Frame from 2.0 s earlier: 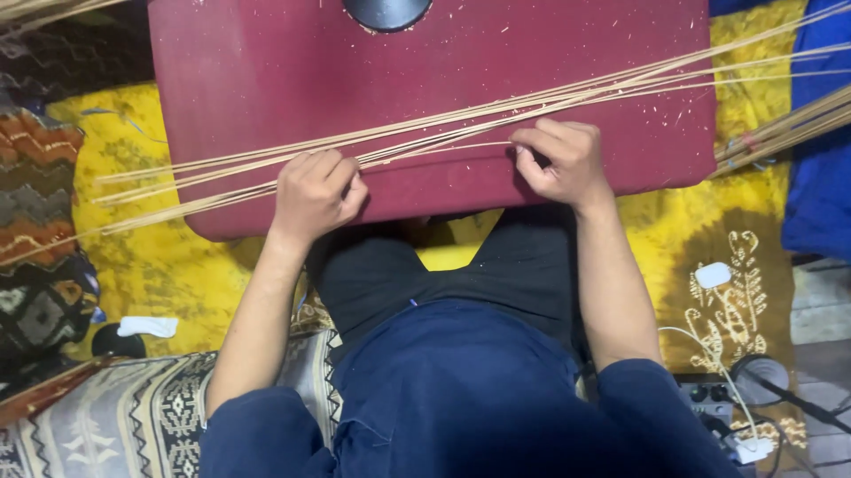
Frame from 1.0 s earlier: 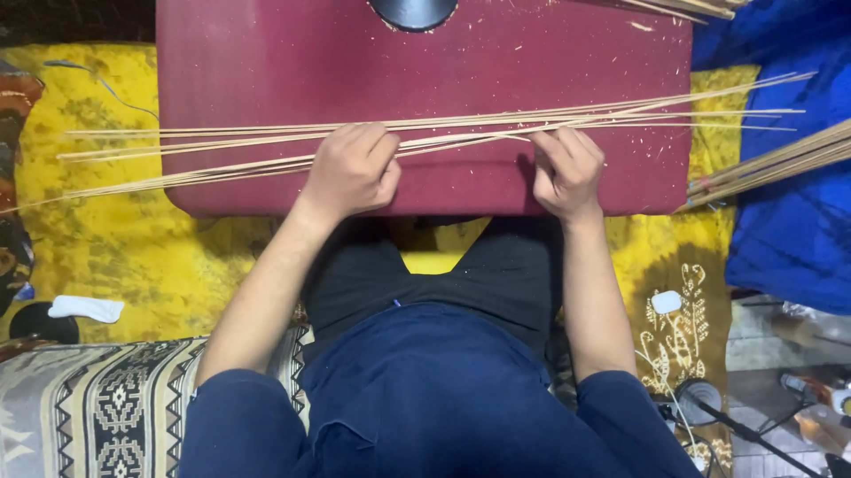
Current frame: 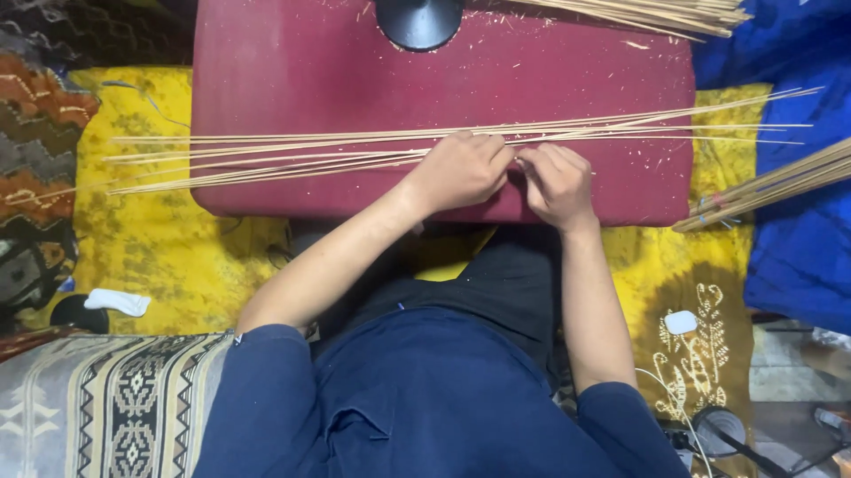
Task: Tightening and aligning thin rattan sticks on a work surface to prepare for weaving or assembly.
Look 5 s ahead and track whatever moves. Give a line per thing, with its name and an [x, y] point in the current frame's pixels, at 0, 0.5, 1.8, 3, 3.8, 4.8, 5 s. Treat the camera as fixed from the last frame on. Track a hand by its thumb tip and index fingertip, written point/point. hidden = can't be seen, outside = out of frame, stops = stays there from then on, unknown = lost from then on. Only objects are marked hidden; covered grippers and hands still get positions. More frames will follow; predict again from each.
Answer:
single thin rattan stick: [312, 155] [311, 168] [297, 129] [310, 157] [302, 159] [308, 163] [309, 163]
left hand: [503, 168]/[497, 156] [394, 162]/[385, 162] [269, 141]/[270, 143] [409, 155]/[428, 154] [418, 158]/[430, 157] [426, 154]/[427, 155] [429, 160]/[431, 158]
right hand: [523, 157]/[516, 158] [547, 140]/[531, 143] [581, 140]/[567, 119] [498, 153]/[492, 156] [497, 160]/[494, 161] [507, 146]/[508, 150] [500, 149]/[501, 153]

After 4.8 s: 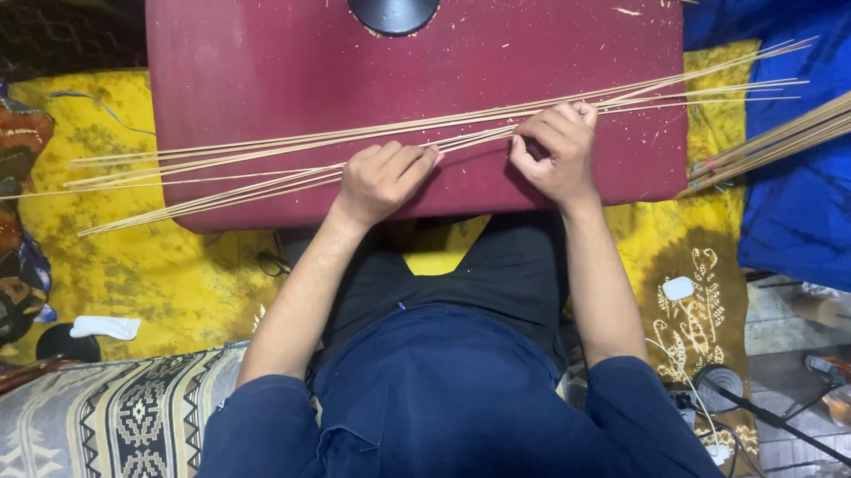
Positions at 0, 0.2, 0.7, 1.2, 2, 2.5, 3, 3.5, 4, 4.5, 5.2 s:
single thin rattan stick: [303, 171] [305, 171] [306, 173] [304, 157] [305, 150] [301, 150] [297, 146] [297, 148] [283, 143] [281, 140] [267, 101]
left hand: [431, 150]/[431, 151] [436, 157]/[436, 154] [437, 160]/[436, 157] [429, 141]/[426, 134] [428, 131]/[424, 131] [430, 135]/[429, 131] [431, 136]/[428, 137] [428, 131]/[424, 131] [435, 135]/[432, 128] [435, 139]/[430, 133] [412, 98]/[410, 88]
right hand: [514, 133]/[514, 136] [507, 136]/[508, 141] [515, 136]/[512, 137] [517, 128]/[515, 130] [518, 119]/[517, 118] [516, 123]/[518, 121] [506, 129]/[509, 129] [521, 126]/[514, 119] [524, 153]/[522, 144] [530, 151]/[528, 145] [530, 99]/[530, 98]

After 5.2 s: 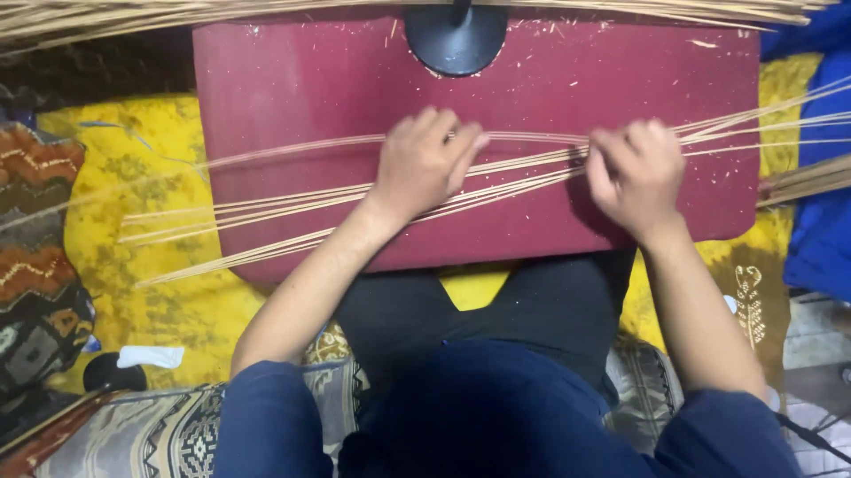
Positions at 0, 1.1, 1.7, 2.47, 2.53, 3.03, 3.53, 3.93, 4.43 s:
single thin rattan stick: [326, 142] [328, 114] [332, 100] [326, 89] [331, 96] [359, 116] [367, 55] [357, 117] [354, 133]
left hand: [475, 143]/[473, 133] [441, 86]/[444, 74] [438, 72]/[440, 68] [439, 72]/[435, 67] [439, 72]/[437, 68] [436, 111]/[436, 99] unknown
right hand: [593, 143]/[593, 142] [544, 70]/[538, 63] [541, 64]/[537, 58] [538, 69]/[533, 62] [541, 67]/[535, 61] [540, 92]/[530, 77] [563, 45]/[560, 45] [569, 85]/[571, 83] [573, 117]/[572, 114]

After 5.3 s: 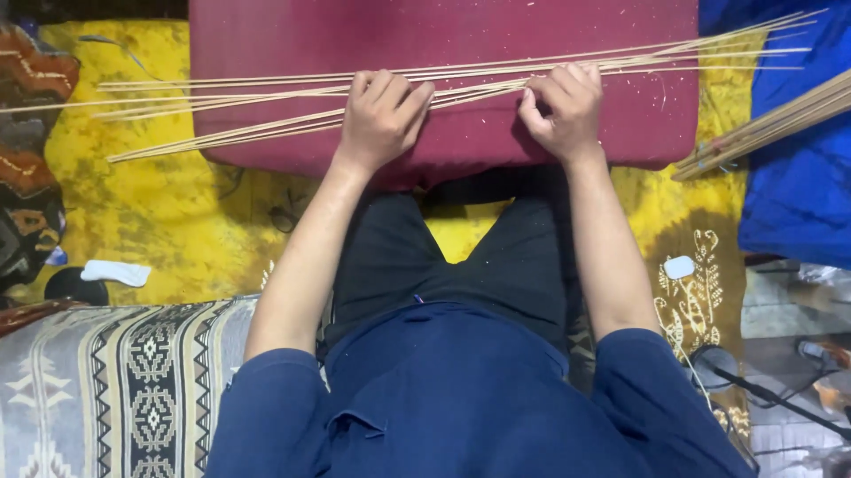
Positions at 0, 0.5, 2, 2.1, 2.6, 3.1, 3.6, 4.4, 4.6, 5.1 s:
single thin rattan stick: [306, 92] [326, 81] [330, 82] [328, 88] [334, 100] [339, 103] [338, 105] [315, 106] [313, 108] [311, 117]
left hand: [424, 87]/[427, 79] [515, 98]/[516, 88] [514, 105]/[509, 103] [514, 103]/[509, 98] [513, 98]/[511, 91] [515, 100]/[511, 96] [517, 99]/[514, 96] [413, 104]/[413, 96] [414, 104]/[414, 93] [405, 104]/[413, 94]
right hand: [530, 88]/[529, 86] [528, 103]/[530, 89] [528, 110]/[540, 77] [533, 112]/[539, 79] [534, 99]/[540, 71] [536, 101]/[543, 69] [529, 103]/[528, 94] [531, 97]/[527, 96] [531, 97]/[529, 94] [538, 93]/[533, 90]

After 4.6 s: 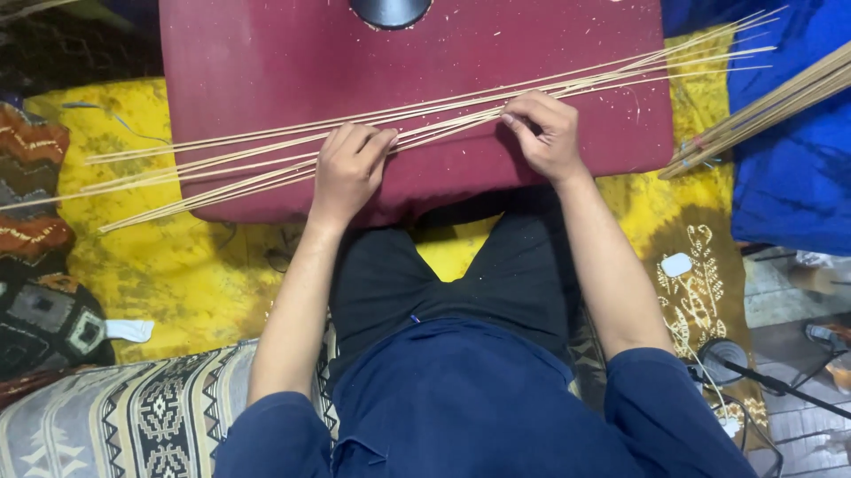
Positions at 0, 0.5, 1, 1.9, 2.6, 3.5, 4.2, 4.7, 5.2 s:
left hand: [394, 141]/[392, 131] [385, 142]/[392, 133] [386, 141]/[385, 132] [385, 141]/[385, 137] [384, 139]/[385, 131] [388, 136]/[391, 133] [391, 138]/[393, 135] [389, 139]/[391, 136] [438, 138]/[439, 132]
right hand: [508, 118]/[505, 116] [514, 114]/[509, 112] [541, 87]/[541, 91] [556, 83]/[551, 77] [494, 118]/[493, 120] [495, 125]/[496, 127] [498, 117]/[494, 127] [492, 117]/[492, 125] [500, 119]/[492, 126]

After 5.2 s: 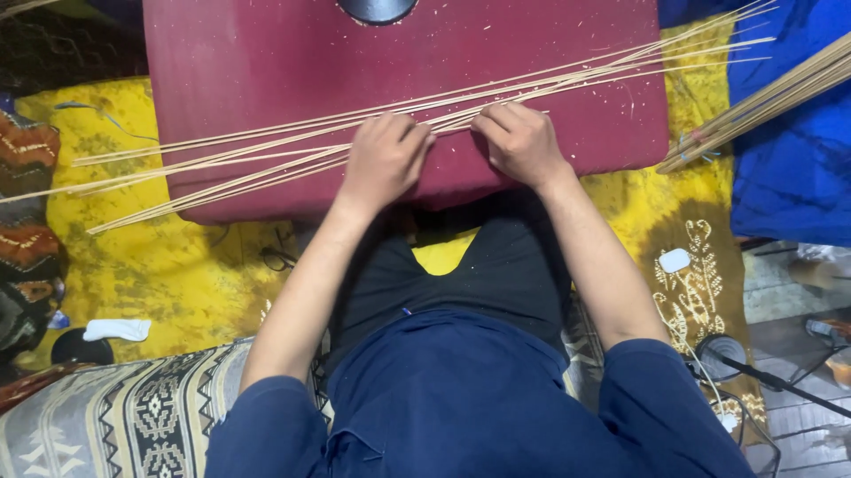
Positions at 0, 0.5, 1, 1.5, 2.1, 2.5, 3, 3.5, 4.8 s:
single thin rattan stick: [293, 153] [287, 145] [290, 146] [291, 149] [293, 160] [291, 160] [287, 161] [287, 162] [288, 136]
left hand: [426, 135]/[427, 128] [455, 127]/[459, 123] [460, 125]/[458, 122] [461, 127]/[460, 121] [456, 125]/[461, 122] [453, 125]/[460, 120] [459, 121]/[461, 117] [457, 128]/[459, 127] [462, 136]/[467, 127]
right hand: [488, 115]/[479, 123] [491, 117]/[481, 125] [491, 113]/[492, 117] [490, 128]/[485, 113] [483, 124]/[482, 112] [487, 123]/[492, 116] [490, 119]/[491, 110] [487, 132]/[482, 128] [499, 145]/[495, 149]

